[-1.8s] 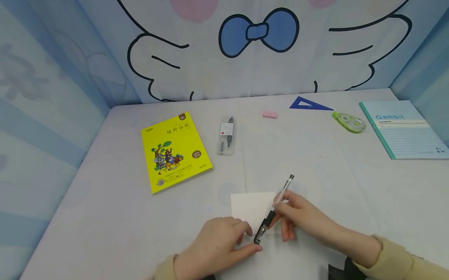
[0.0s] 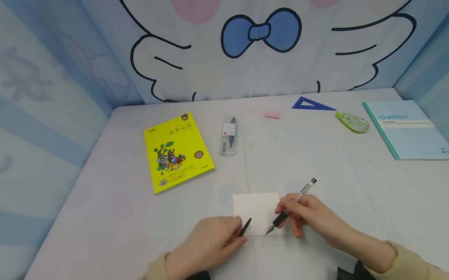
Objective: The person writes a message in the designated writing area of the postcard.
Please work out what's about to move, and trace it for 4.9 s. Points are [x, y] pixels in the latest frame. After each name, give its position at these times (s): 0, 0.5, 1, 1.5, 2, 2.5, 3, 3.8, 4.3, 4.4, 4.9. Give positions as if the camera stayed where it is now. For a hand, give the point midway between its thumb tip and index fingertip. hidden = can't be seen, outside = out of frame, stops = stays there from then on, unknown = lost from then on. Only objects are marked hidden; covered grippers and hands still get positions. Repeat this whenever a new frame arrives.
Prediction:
clear gel pen with black grip: [291, 206] [295, 206] [297, 206] [300, 204] [298, 204] [296, 201] [290, 195] [283, 192] [276, 197] [276, 198] [274, 201]
pen cap with black clip: [245, 228] [224, 212] [215, 207] [217, 208] [209, 205] stops
white postcard: [258, 214] [258, 214] [258, 214] [258, 214] [258, 214] [260, 215] [265, 221] [263, 218] [260, 223] stops
left hand: [243, 238] [222, 222] [213, 216] [214, 214] [229, 210] [240, 237] [248, 243] [246, 221] stops
right hand: [279, 206] [283, 207] [285, 205] [286, 211] [284, 213] [283, 209] [271, 198] [265, 193] [253, 202] stops

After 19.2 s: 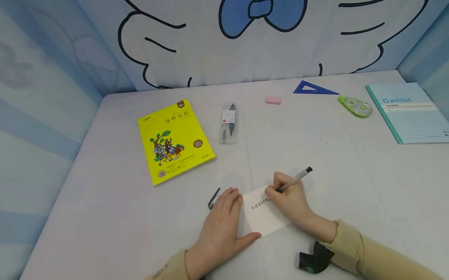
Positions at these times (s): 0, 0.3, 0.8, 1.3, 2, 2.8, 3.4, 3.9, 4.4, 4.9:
clear gel pen with black grip: [289, 184] [289, 184] [291, 183] [292, 184] [294, 182] [293, 183] [298, 181] stops

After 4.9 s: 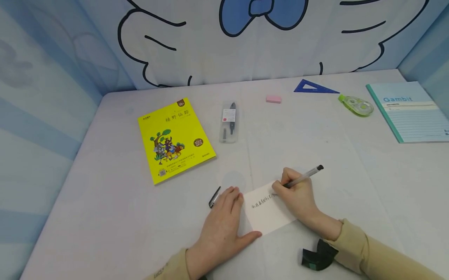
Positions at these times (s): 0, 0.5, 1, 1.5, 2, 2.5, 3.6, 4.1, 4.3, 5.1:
clear gel pen with black grip: [298, 180] [298, 180] [302, 180] [292, 185] [280, 195] [278, 196] [280, 195] [280, 195] [278, 196] [284, 191]
right hand: [284, 186] [283, 187] [284, 186] [276, 192] [264, 200] [263, 202] [265, 201] [265, 201] [264, 202] [269, 199]

